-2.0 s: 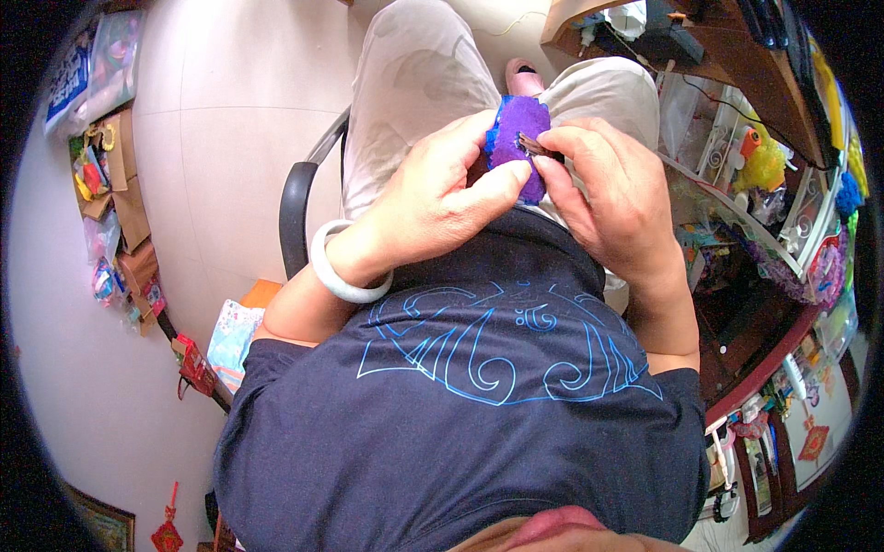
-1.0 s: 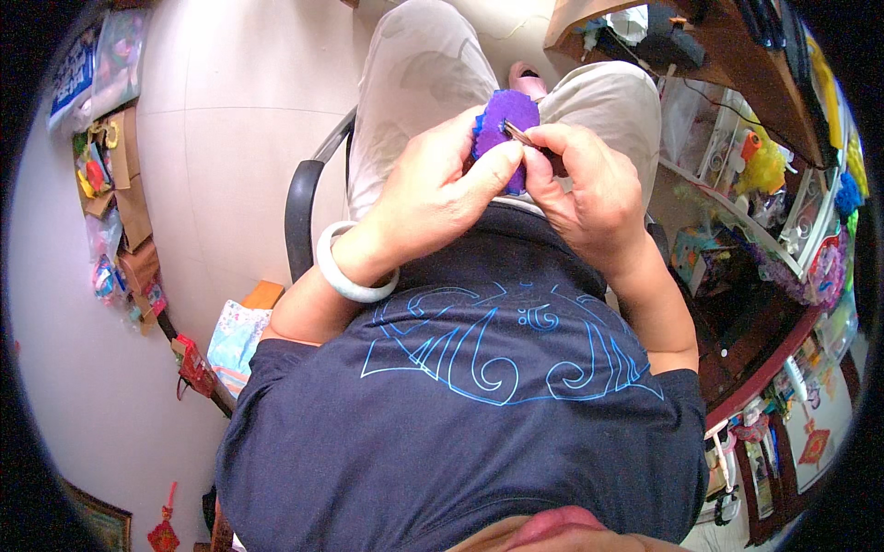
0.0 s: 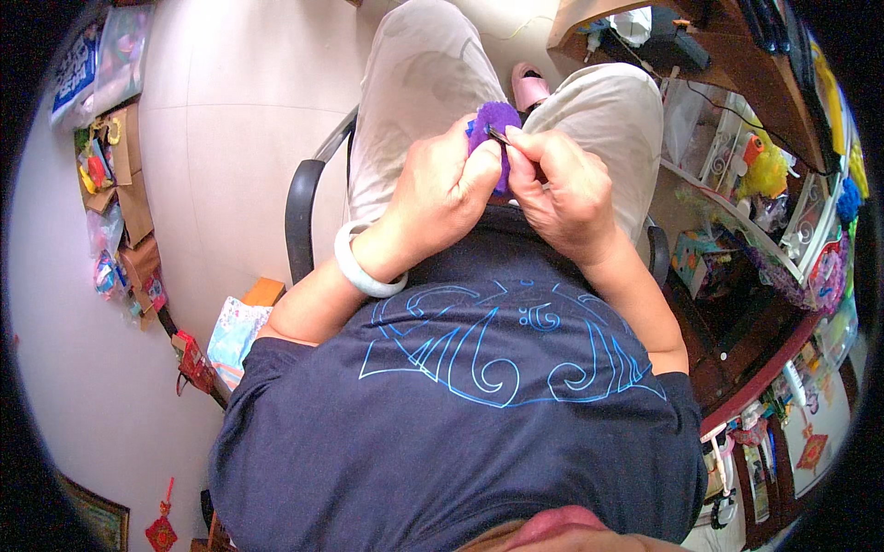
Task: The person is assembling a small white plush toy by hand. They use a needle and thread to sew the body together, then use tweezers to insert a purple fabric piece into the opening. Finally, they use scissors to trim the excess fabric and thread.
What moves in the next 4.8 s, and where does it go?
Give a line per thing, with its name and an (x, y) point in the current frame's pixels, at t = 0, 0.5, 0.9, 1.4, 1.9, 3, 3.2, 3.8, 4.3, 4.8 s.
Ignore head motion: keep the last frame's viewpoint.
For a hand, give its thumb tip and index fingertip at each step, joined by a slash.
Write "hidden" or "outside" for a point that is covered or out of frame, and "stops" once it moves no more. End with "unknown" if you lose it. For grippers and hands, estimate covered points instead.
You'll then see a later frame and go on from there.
purple felt piece with blue trim: (495, 138) (500, 135) (494, 141) (500, 133) (501, 124) (494, 148) (494, 153) (516, 187) (523, 160) (510, 159)
metal hair clip: (500, 138) (507, 127) (506, 145) (509, 134) (513, 123) (506, 159) (505, 152) (532, 182) (533, 145) (532, 160)
left hand: (494, 144)/(497, 138) (506, 141)/(505, 129) (503, 168)/(518, 137) (510, 147)/(518, 142) (503, 134)/(508, 120) (521, 173)/(528, 165) (514, 172)/(528, 168) (528, 196)/(550, 205) (552, 169)/(559, 173) (543, 189)/(547, 181)
right hand: (509, 157)/(516, 139) (518, 147)/(522, 131) (512, 163)/(519, 131) (516, 154)/(532, 149) (514, 140)/(519, 125) (525, 176)/(527, 155) (529, 172)/(531, 147) (546, 205)/(555, 162) (559, 150)/(555, 131) (537, 175)/(545, 155)

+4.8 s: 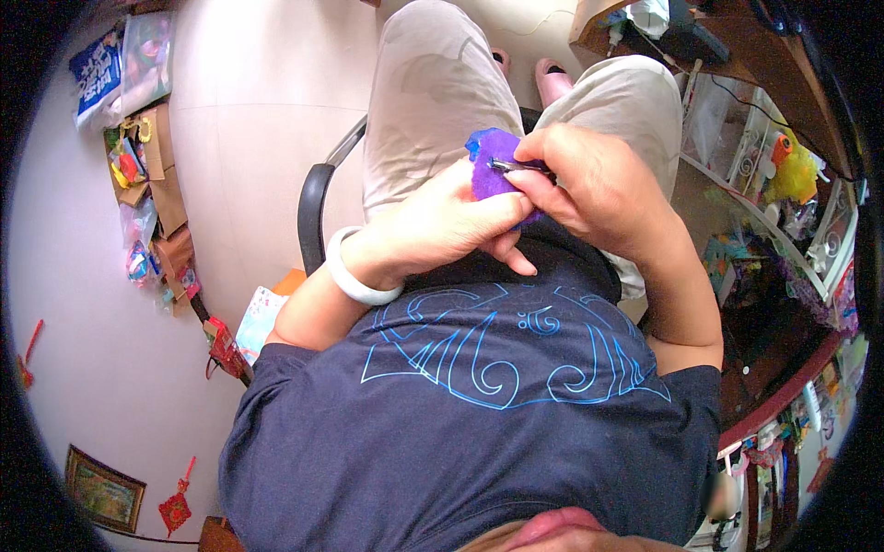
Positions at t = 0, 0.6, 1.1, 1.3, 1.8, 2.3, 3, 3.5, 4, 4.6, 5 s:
purple felt piece with blue trim: (496, 164) (504, 139) (507, 132) (504, 124) (499, 128) (498, 122) (497, 122) (498, 126) (494, 123) (494, 129) (487, 130)
metal hair clip: (517, 166) (510, 138) (518, 144) (504, 141) (514, 132) (515, 126) (503, 117) (507, 115) (498, 125) (499, 131) (500, 138)
left hand: (527, 195)/(538, 185) (508, 150)/(524, 140) (501, 148)/(506, 145) (496, 140)/(499, 143) (493, 136)/(502, 133) (502, 131)/(501, 125) (495, 126)/(496, 123) (497, 124)/(502, 126) (491, 125)/(494, 131) (485, 136)/(501, 122) (474, 119)/(498, 102)
right hand: (521, 181)/(530, 159) (524, 154)/(533, 140) (516, 157)/(534, 154) (508, 156)/(524, 154) (511, 145)/(526, 127) (517, 140)/(525, 129) (508, 132)/(521, 120) (514, 132)/(524, 126) (503, 140)/(515, 136) (506, 145)/(516, 132) (507, 148)/(524, 133)

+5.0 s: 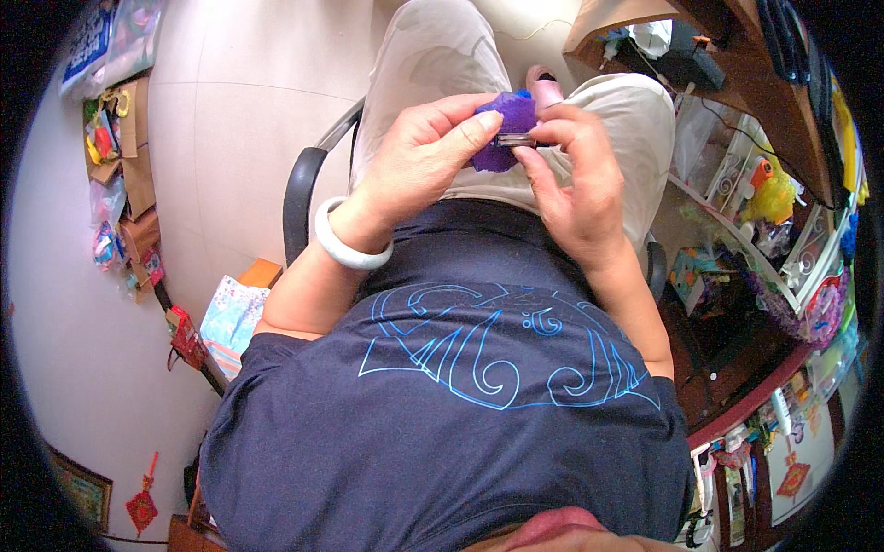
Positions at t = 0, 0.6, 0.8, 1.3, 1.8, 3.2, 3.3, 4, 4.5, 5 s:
purple felt piece with blue trim: (504, 130) (534, 130) (539, 130) (503, 156) (498, 125) (541, 71) (530, 73) (524, 62) (525, 61) (531, 68)
metal hair clip: (517, 139) (536, 148) (542, 147) (514, 147) (509, 124) (547, 47) (540, 47) (542, 53) (546, 51) (555, 57)
large scissors with dark blue handles: (785, 40) (785, 40) (785, 40) (785, 40) (785, 40) (725, 214) (685, 215) (633, 184) (627, 179) (626, 192)
left hand: (495, 117)/(516, 104) (510, 137)/(527, 99) (515, 138)/(531, 96) (507, 111)/(520, 123) (505, 135)/(520, 75) (553, 104)/(544, 25) (549, 108)/(530, 27) (527, 110)/(524, 3) (541, 112)/(535, 10) (537, 120)/(542, 16)
right hand: (521, 150)/(542, 137) (566, 127)/(545, 145) (565, 126)/(548, 143) (536, 157)/(536, 134) (618, 95)/(622, 78) (675, 384)/(709, 191) (642, 366)/(685, 200) (622, 256)/(661, 181) (611, 246)/(646, 177) (607, 266)/(636, 184)

